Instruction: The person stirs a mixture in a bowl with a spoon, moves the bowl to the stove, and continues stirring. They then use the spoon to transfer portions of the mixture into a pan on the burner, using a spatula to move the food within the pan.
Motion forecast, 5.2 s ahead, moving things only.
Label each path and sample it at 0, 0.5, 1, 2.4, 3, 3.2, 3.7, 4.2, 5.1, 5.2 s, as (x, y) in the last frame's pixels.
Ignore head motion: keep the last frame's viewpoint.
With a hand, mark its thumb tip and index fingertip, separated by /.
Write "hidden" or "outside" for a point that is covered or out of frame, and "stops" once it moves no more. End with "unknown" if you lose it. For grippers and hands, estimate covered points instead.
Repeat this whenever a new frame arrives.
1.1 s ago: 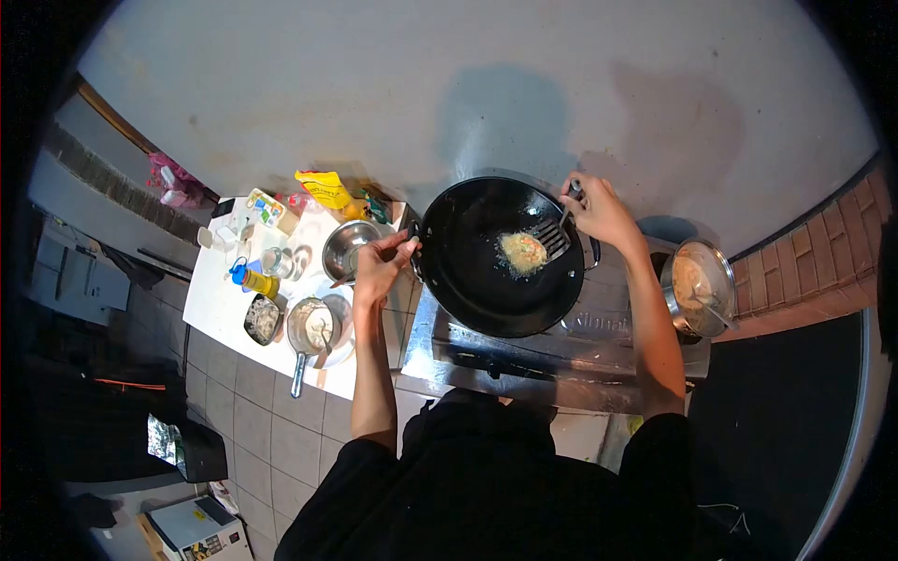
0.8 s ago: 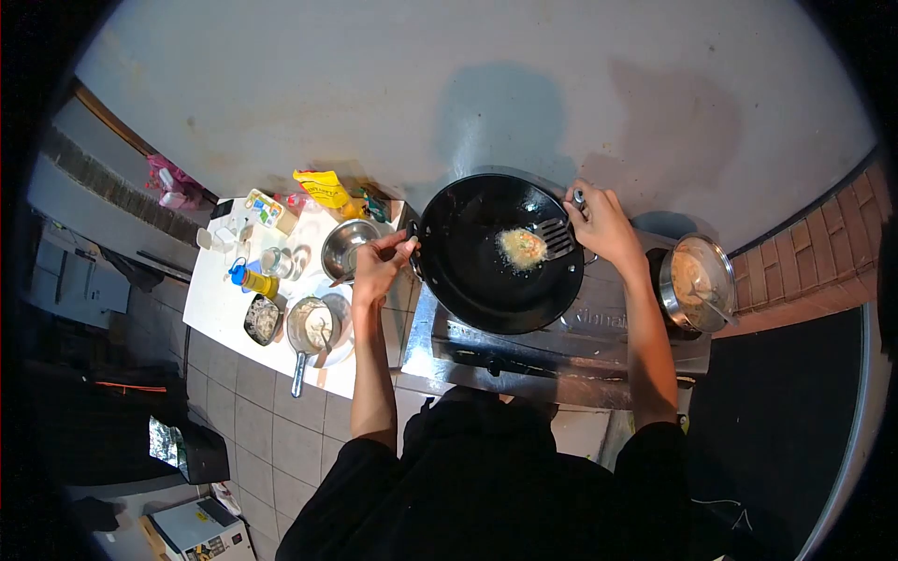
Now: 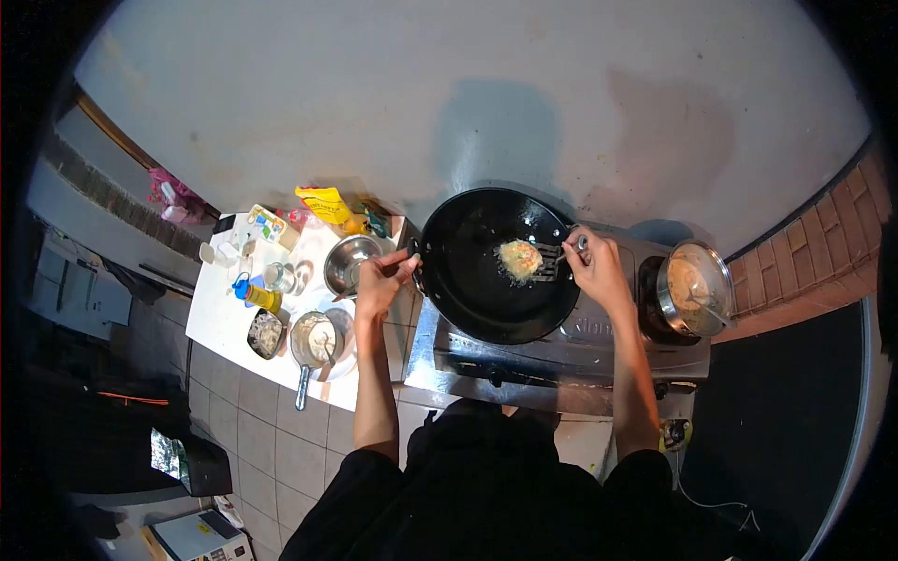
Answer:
metal slotted spatula: (564, 255) (554, 263) (580, 255) (595, 314) (595, 312) (595, 315) (592, 312) (594, 310) (568, 250) (564, 242)
left hand: (416, 257)/(413, 248) (416, 258)/(408, 251) (425, 276)/(418, 270) (433, 285)/(421, 276) (430, 288)/(418, 277) (423, 287)/(414, 277) (410, 318)/(412, 317) (431, 310)/(422, 299) (426, 291)/(413, 290) (426, 291)/(413, 292)
right hand: (570, 240)/(577, 241) (568, 255)/(572, 254) (587, 245)/(592, 240) (632, 354)/(637, 335) (625, 352)/(637, 336) (629, 345)/(642, 328) (624, 343)/(627, 326) (634, 349)/(639, 333) (571, 210)/(583, 221) (567, 205)/(580, 214)

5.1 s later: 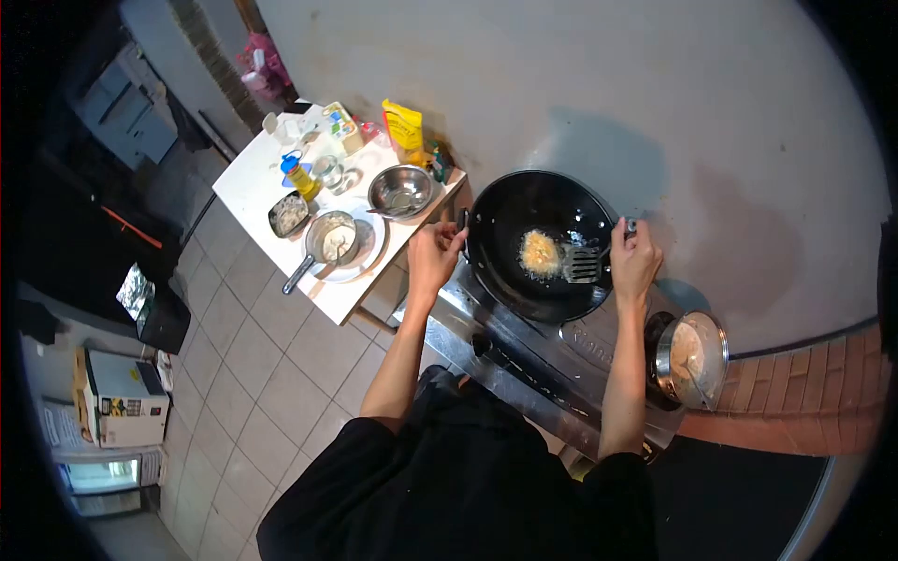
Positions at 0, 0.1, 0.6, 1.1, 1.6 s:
metal slotted spatula: (605, 252) (604, 245) (589, 249) (582, 255) (590, 263)
right hand: (622, 219)/(628, 233) (620, 214)/(628, 228) (623, 224)/(621, 237) (623, 233)/(617, 245) (635, 241)/(628, 248)

